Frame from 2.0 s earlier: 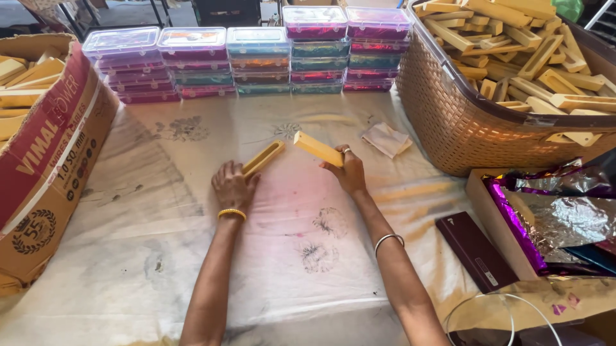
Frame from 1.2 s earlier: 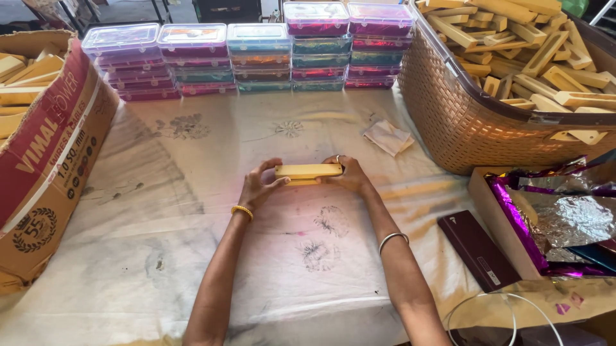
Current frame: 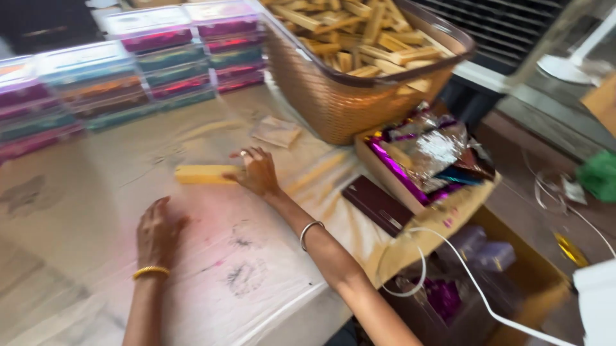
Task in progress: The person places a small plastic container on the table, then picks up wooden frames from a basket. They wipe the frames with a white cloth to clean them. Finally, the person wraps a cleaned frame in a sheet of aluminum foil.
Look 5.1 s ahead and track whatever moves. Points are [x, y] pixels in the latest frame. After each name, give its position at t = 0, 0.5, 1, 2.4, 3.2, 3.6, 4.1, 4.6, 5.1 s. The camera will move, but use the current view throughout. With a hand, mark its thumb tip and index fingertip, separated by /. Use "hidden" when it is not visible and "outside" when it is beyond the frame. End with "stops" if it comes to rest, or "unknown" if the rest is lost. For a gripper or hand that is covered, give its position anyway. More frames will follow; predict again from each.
hollow yellow wooden frame half: [209, 180] [214, 177] [214, 177] hidden [215, 155] [192, 167] [198, 166] hidden hidden
silver and copper foil sheet: [435, 151] [422, 151] [431, 143] [177, 199] [178, 186] [187, 165] [203, 186] [200, 189] [207, 195]
left hand: [187, 216]/[166, 198] [189, 210]/[178, 199] [186, 212]/[176, 201] [144, 199]/[145, 202] [151, 194]/[150, 198] [151, 193]/[142, 194] [149, 221]/[152, 220] [165, 199]/[125, 202] [203, 200]/[168, 177]
right hand: [222, 175]/[233, 156] [430, 117]/[435, 110] [467, 120]/[465, 115] [199, 177]/[195, 136] [162, 180]/[161, 169] [194, 135]/[191, 136] [232, 194]/[242, 181] [206, 176]/[211, 166] [217, 199]/[221, 188]

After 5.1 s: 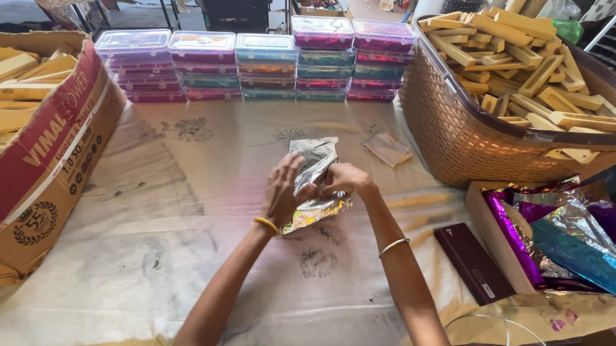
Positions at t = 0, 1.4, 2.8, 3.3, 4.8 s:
yellow wooden frame block: hidden [334, 155] [315, 165] [320, 163] [318, 173]
silver and copper foil sheet: [315, 183] [299, 182] [324, 204] [325, 206] [326, 209]
left hand: [315, 185]/[297, 155] [328, 227]/[318, 188] [343, 254]/[351, 236] [342, 252]/[348, 240] [340, 227]/[337, 245]
right hand: [324, 190]/[330, 181] [354, 166]/[356, 158] [330, 177]/[331, 157] [332, 176]/[335, 158] [328, 184]/[330, 161]

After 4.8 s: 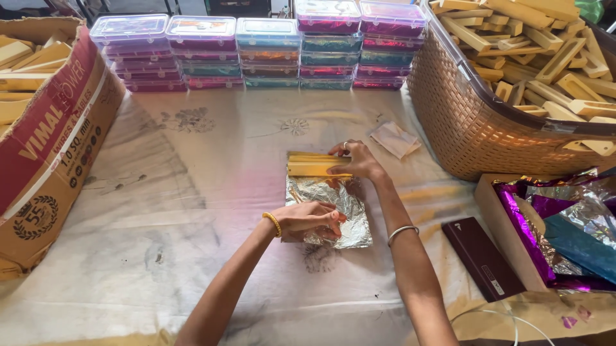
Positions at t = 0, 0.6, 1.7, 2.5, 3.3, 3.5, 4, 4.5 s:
silver and copper foil sheet: [326, 199] [323, 160] [329, 199] [328, 199] [330, 198] [330, 197] [329, 191] [329, 191]
left hand: [340, 217]/[337, 235] [279, 167]/[283, 147] [342, 223]/[349, 202] [336, 226]/[317, 155] [338, 220]/[321, 165] [339, 220]/[321, 167] [337, 209]/[315, 172] [339, 207]/[317, 170]

